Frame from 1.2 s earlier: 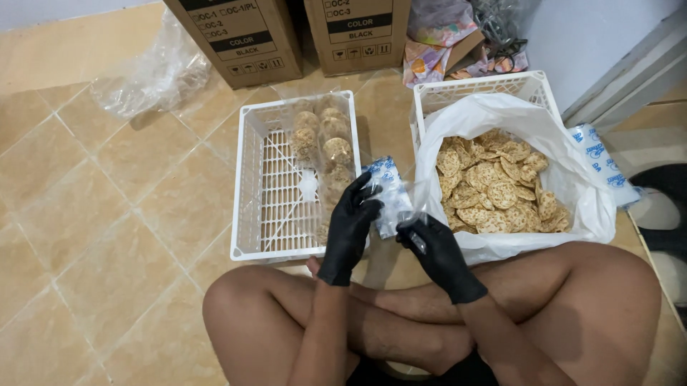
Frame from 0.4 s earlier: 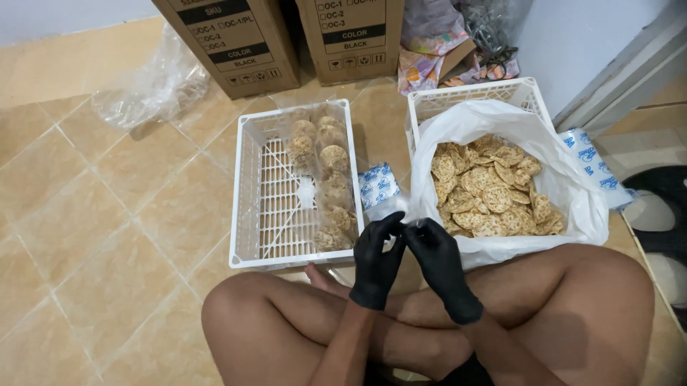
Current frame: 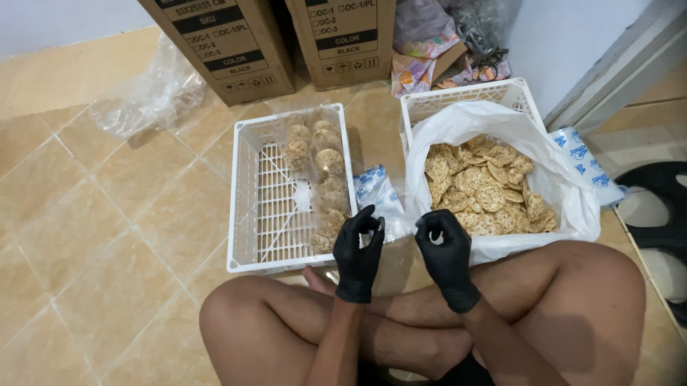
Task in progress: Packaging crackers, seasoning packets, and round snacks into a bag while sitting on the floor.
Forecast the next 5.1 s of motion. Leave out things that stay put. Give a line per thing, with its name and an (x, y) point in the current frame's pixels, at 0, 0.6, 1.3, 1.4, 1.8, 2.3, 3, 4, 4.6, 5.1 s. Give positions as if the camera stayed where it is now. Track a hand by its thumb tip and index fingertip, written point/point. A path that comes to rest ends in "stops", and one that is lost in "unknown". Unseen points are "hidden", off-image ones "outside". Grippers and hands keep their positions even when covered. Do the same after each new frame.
small clear plastic bag: (397, 219) (389, 217) (410, 205) (408, 206) (380, 233) (356, 232) (347, 229) (329, 227) (319, 227) (331, 233)
round speckled cracker: hidden hidden hidden hidden hidden hidden hidden hidden (393, 247) (356, 239)
left hand: (382, 219)/(371, 204) (384, 218)/(377, 208) (426, 246)/(419, 243) (424, 244)/(406, 235) (369, 212)/(363, 202) (325, 212)/(347, 197) (319, 207)/(330, 199) (300, 205)/(317, 199) (287, 208)/(307, 205) (302, 241)/(322, 207)
right hand: (417, 221)/(419, 222) (399, 236)/(390, 219) (400, 228)/(412, 197) (406, 225)/(415, 189) (378, 272)/(375, 244) (369, 265)/(364, 252) (380, 256)/(375, 245) (482, 192)/(490, 174) (399, 241)/(402, 224) (377, 239)/(381, 235)

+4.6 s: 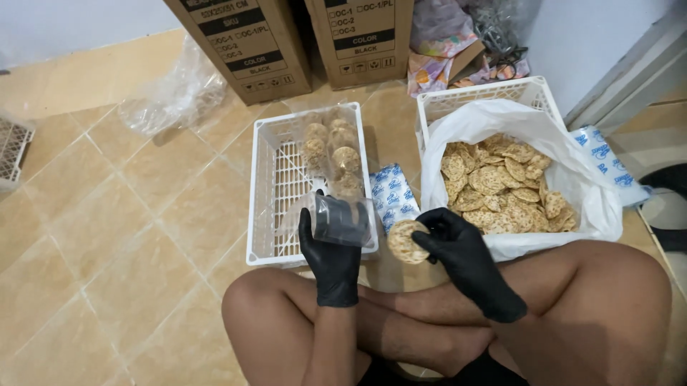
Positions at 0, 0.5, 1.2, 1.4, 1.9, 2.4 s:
small clear plastic bag: (336, 220) (347, 226) (350, 224) (359, 227) (363, 230) (355, 225)
round speckled cracker: (408, 241) (371, 233) (363, 232) (371, 233) (374, 234) (364, 231)
round speckled cracker: hidden hidden hidden hidden (483, 181) (499, 163)
left hand: (306, 201)/(325, 198) (319, 234)/(338, 202) (331, 211)/(344, 201) (331, 212)/(351, 200) (324, 218)/(356, 198) (311, 223)/(341, 201)
right hand: (414, 235)/(417, 219) (392, 233)/(397, 229) (483, 194)/(482, 186) (477, 190)/(480, 171) (481, 184)/(488, 169) (509, 158)/(511, 149)

